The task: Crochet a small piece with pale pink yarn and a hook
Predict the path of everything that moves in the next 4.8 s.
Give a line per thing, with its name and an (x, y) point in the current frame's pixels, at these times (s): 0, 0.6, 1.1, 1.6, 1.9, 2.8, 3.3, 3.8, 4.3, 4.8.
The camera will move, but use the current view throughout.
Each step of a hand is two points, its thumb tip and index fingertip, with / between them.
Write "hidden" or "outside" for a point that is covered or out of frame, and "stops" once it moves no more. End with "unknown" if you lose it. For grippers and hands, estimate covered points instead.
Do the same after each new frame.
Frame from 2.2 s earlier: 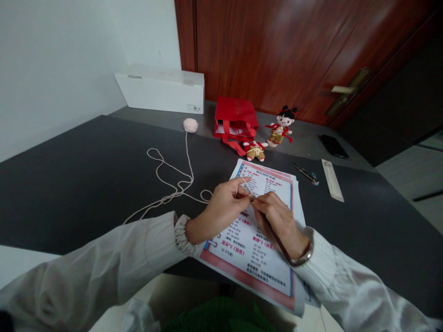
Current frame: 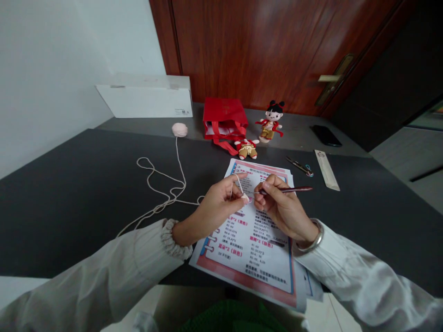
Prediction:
dark red crochet hook: (281, 190) (288, 198) (286, 216) (271, 230) (271, 230) (278, 201) (282, 206) (277, 193) (261, 234) (286, 202)
small pale pink crochet piece with working yarn: (245, 198) (244, 200) (242, 197) (245, 201) (245, 205) (238, 190) (237, 191) (246, 198) (248, 198) (239, 196)
left hand: (250, 200)/(249, 177) (248, 200)/(246, 176) (247, 198)/(242, 176) (247, 199)/(246, 180) (250, 207)/(249, 187) (240, 189)/(237, 168) (238, 191)/(245, 195) (250, 200)/(252, 183) (250, 197)/(251, 181) (244, 200)/(249, 187)
right hand: (261, 183)/(269, 193) (259, 194)/(266, 199) (256, 205)/(261, 210) (249, 213)/(249, 220) (248, 215)/(247, 220) (258, 195)/(260, 201) (258, 198)/(259, 205) (258, 190)/(263, 196) (250, 211)/(241, 215) (264, 198)/(266, 200)

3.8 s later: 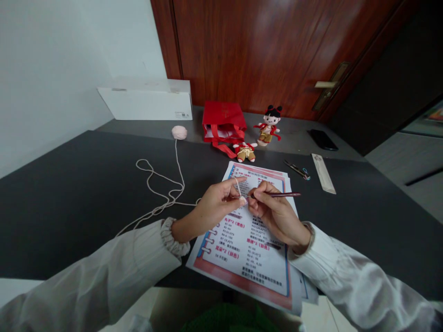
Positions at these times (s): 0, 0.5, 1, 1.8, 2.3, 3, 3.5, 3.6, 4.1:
dark red crochet hook: (273, 196) (257, 235) (281, 204) (280, 201) (279, 197) (275, 231) (256, 235) (268, 228) (275, 201)
small pale pink crochet piece with working yarn: (243, 200) (245, 200) (236, 198) (236, 210) (241, 204) (240, 202) (244, 199) (244, 197) (236, 197)
left hand: (247, 202)/(249, 186) (247, 199)/(249, 184) (241, 202)/(246, 189) (240, 215)/(253, 199) (245, 207)/(249, 185) (240, 205)/(246, 185) (247, 200)/(246, 183) (247, 198)/(245, 180) (239, 197)/(237, 203)
right hand: (254, 192)/(260, 199) (247, 213)/(238, 216) (260, 200)/(262, 202) (263, 205)/(267, 205) (260, 195)/(265, 200) (252, 217)/(253, 223) (246, 213)/(237, 215) (248, 208)/(245, 211) (255, 198)/(257, 204)

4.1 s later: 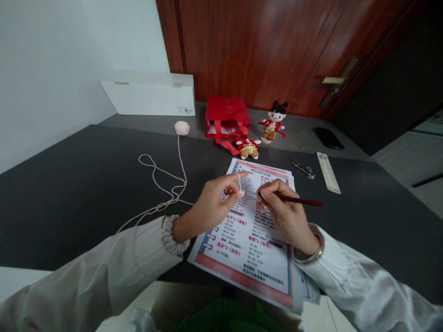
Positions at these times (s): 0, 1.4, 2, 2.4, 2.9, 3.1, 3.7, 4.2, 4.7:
dark red crochet hook: (282, 198) (287, 202) (290, 202) (281, 195) (293, 203) (292, 208) (291, 216) (286, 220) (281, 218)
small pale pink crochet piece with working yarn: (241, 194) (241, 195) (238, 209) (247, 203) (245, 197) (246, 198) (244, 197) (242, 195) (240, 192)
left hand: (244, 194)/(242, 200) (247, 199)/(253, 181) (243, 213)/(255, 198) (252, 205)/(257, 188) (249, 200)/(252, 181) (251, 201)/(254, 189) (248, 198)/(250, 184) (244, 197)/(240, 198) (241, 195)/(244, 178)
right hand: (261, 196)/(264, 201) (264, 197)/(267, 199) (268, 206)/(273, 205) (265, 193)/(269, 197) (268, 198)/(272, 204) (265, 201)/(269, 205) (263, 207)/(266, 210) (260, 210)/(262, 213) (257, 209)/(258, 211)

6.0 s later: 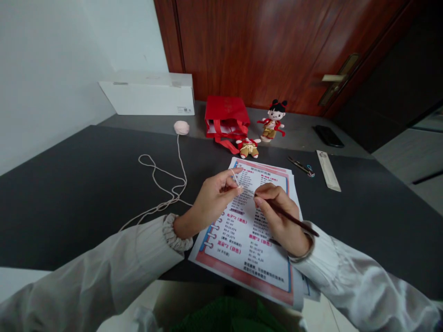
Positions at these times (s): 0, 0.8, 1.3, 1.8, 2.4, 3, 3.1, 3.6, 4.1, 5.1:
dark red crochet hook: (280, 210) (282, 198) (277, 191) (262, 229) (287, 198) (281, 198) (278, 193) (284, 193) (289, 207) (262, 234)
small pale pink crochet piece with working yarn: (240, 189) (240, 190) (243, 194) (247, 195) (240, 197) (240, 209) (244, 202) (245, 198) (243, 198) (247, 199)
left hand: (243, 190)/(240, 194) (242, 190)/(241, 198) (246, 195)/(241, 199) (251, 198)/(251, 178) (246, 201)/(247, 196) (246, 210)/(256, 197) (248, 205)/(254, 190) (248, 200)/(250, 192) (246, 199)/(238, 202) (250, 200)/(253, 187)
right hand: (257, 198)/(259, 200) (263, 192)/(265, 200) (261, 189)/(266, 194) (251, 208)/(243, 211) (266, 196)/(269, 198) (268, 199)/(273, 201) (265, 194)/(270, 197) (266, 190)/(270, 195) (262, 200)/(265, 205) (250, 211)/(241, 215)

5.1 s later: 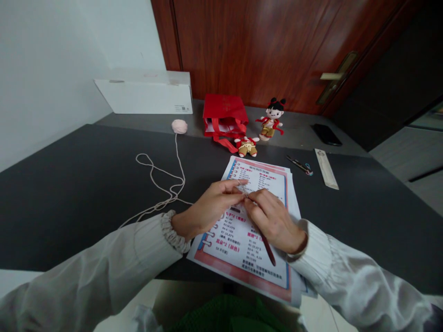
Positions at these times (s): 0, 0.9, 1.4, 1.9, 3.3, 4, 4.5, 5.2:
dark red crochet hook: (260, 231) (277, 209) (275, 190) (276, 215) (285, 197) (281, 218) (262, 229) (275, 222)
small pale pink crochet piece with working yarn: (245, 196) (238, 189) (243, 194) (246, 196) (240, 196) (241, 200) (247, 194) (238, 190)
left hand: (248, 198)/(251, 185) (239, 188)/(239, 195) (246, 196)/(248, 194) (249, 198)/(254, 181) (243, 199)/(248, 190) (245, 202)/(251, 184) (250, 195)/(250, 181) (239, 191)/(248, 184)
right hand: (248, 209)/(239, 213) (254, 199)/(255, 203) (257, 189)/(261, 195) (253, 205)/(252, 206) (262, 195)/(266, 199) (254, 210)/(257, 212) (249, 208)/(243, 210) (253, 211)/(252, 215)

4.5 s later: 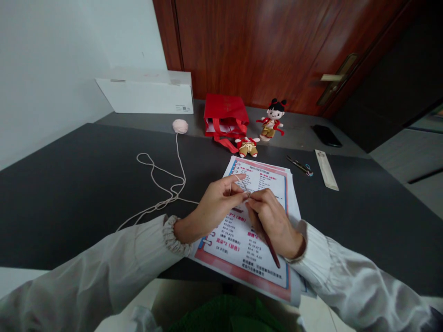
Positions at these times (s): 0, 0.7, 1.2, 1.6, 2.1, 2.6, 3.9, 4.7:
dark red crochet hook: (263, 230) (276, 223) (283, 215) (277, 198) (280, 209) (284, 203) (280, 230) (270, 235)
small pale pink crochet piece with working yarn: (248, 195) (239, 191) (238, 193) (245, 197) (242, 199) (235, 209) (241, 198) (246, 203)
left hand: (251, 196)/(251, 181) (240, 192)/(249, 185) (240, 192)/(247, 184) (249, 198)/(251, 174) (248, 203)/(252, 180) (241, 213)/(252, 194) (242, 201)/(249, 179) (250, 205)/(253, 183)
right hand: (250, 209)/(244, 211) (254, 212)/(253, 216) (257, 205)/(259, 210) (256, 194)/(260, 199) (257, 204)/(259, 205) (262, 207)/(267, 206) (256, 215)/(257, 219) (250, 216)/(242, 220)

